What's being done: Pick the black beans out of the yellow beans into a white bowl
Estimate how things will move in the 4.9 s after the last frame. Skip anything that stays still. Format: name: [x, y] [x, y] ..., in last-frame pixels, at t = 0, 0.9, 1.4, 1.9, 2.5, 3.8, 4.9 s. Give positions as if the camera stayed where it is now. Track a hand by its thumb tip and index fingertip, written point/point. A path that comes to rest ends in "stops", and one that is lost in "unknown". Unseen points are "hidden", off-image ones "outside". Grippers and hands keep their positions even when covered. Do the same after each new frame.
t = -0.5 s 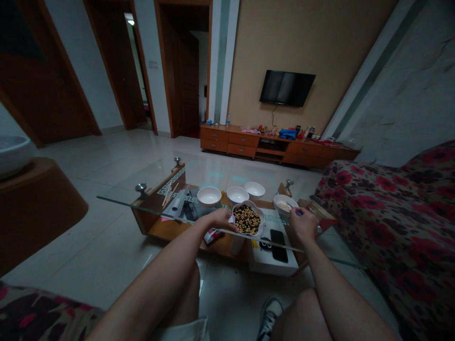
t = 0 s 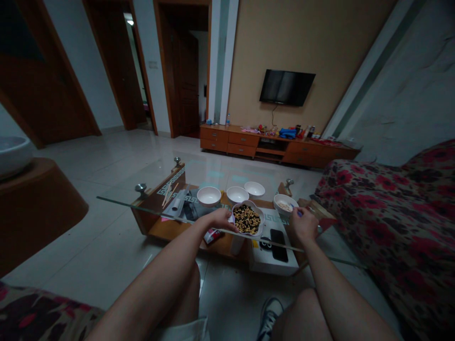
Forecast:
purple tweezers: [297, 210] [266, 225] [263, 225] [263, 225] [261, 224] [251, 222] [256, 218]
right hand: [296, 209]/[295, 209] [263, 228]/[262, 232] [262, 231]/[259, 234] [261, 231]/[259, 234] [258, 228]/[258, 232] [252, 219]/[252, 225] [258, 218]/[256, 220]

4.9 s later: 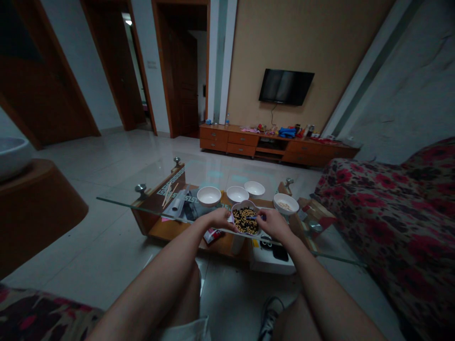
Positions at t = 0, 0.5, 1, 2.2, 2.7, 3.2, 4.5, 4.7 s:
purple tweezers: [256, 218] [252, 221] [248, 224] hidden hidden hidden [263, 214] [263, 213]
right hand: [257, 217]/[256, 220] [251, 217]/[249, 219] [251, 222]/[251, 225] [254, 216]/[252, 218] [254, 217]/[252, 217] [255, 215]/[253, 216] [266, 215]/[263, 211] [263, 215]/[261, 213]

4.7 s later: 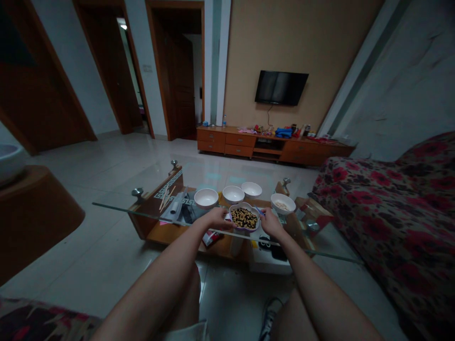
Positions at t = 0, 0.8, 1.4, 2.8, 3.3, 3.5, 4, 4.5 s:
flower-shaped bowl of mixed beans: [244, 218] [232, 213] [232, 213] [229, 217] [233, 219] stops
purple tweezers: [261, 213] [249, 207] hidden [262, 218] [261, 221] [263, 221] [270, 224] [262, 213]
white round bowl: [252, 190] [252, 190] [252, 190] [258, 208] stops
left hand: [235, 228]/[227, 222] [229, 225]/[221, 223] [230, 225]/[221, 226] [216, 228]/[213, 228] [222, 234]/[221, 236] [223, 235]/[221, 235] [229, 237]/[225, 235] [228, 221]/[221, 235]
right hand: [261, 215]/[259, 213] [248, 207]/[246, 205] [254, 202]/[253, 192] [263, 220]/[258, 220] [263, 224]/[258, 222] [265, 224]/[259, 223] [268, 222]/[266, 218] [261, 215]/[263, 215]

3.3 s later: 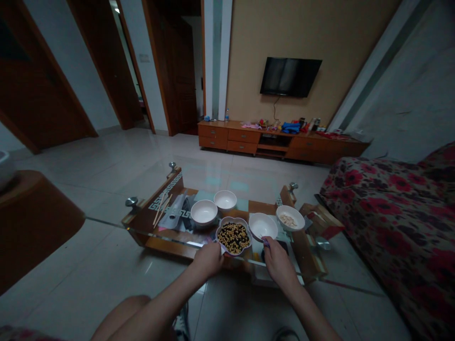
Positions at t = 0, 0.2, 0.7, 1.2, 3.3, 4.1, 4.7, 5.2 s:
purple tweezers: [264, 241] [266, 240] [275, 246] [266, 235] [252, 248] stops
left hand: [220, 256]/[220, 256] [222, 256]/[219, 255] [228, 260]/[224, 256] [227, 242]/[219, 256] [222, 246]/[217, 261] stops
right hand: [267, 245]/[261, 241] [269, 244]/[262, 241] [273, 244]/[271, 236] [265, 239]/[267, 237] [249, 246]/[249, 249] stops

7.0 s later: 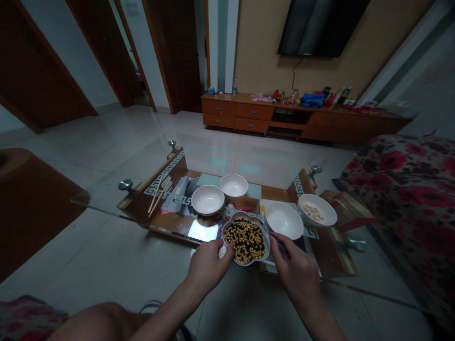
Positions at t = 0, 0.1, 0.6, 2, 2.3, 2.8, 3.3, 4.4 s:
purple tweezers: [276, 239] [284, 237] [279, 239] [263, 250] [264, 251] [263, 247] [290, 237] [266, 249]
right hand: [274, 241]/[271, 234] [282, 237]/[282, 232] [275, 239]/[275, 233] [262, 249]/[257, 242] [262, 249]/[256, 243] [262, 248]/[256, 240] [288, 237]/[286, 229] [263, 247]/[259, 241]

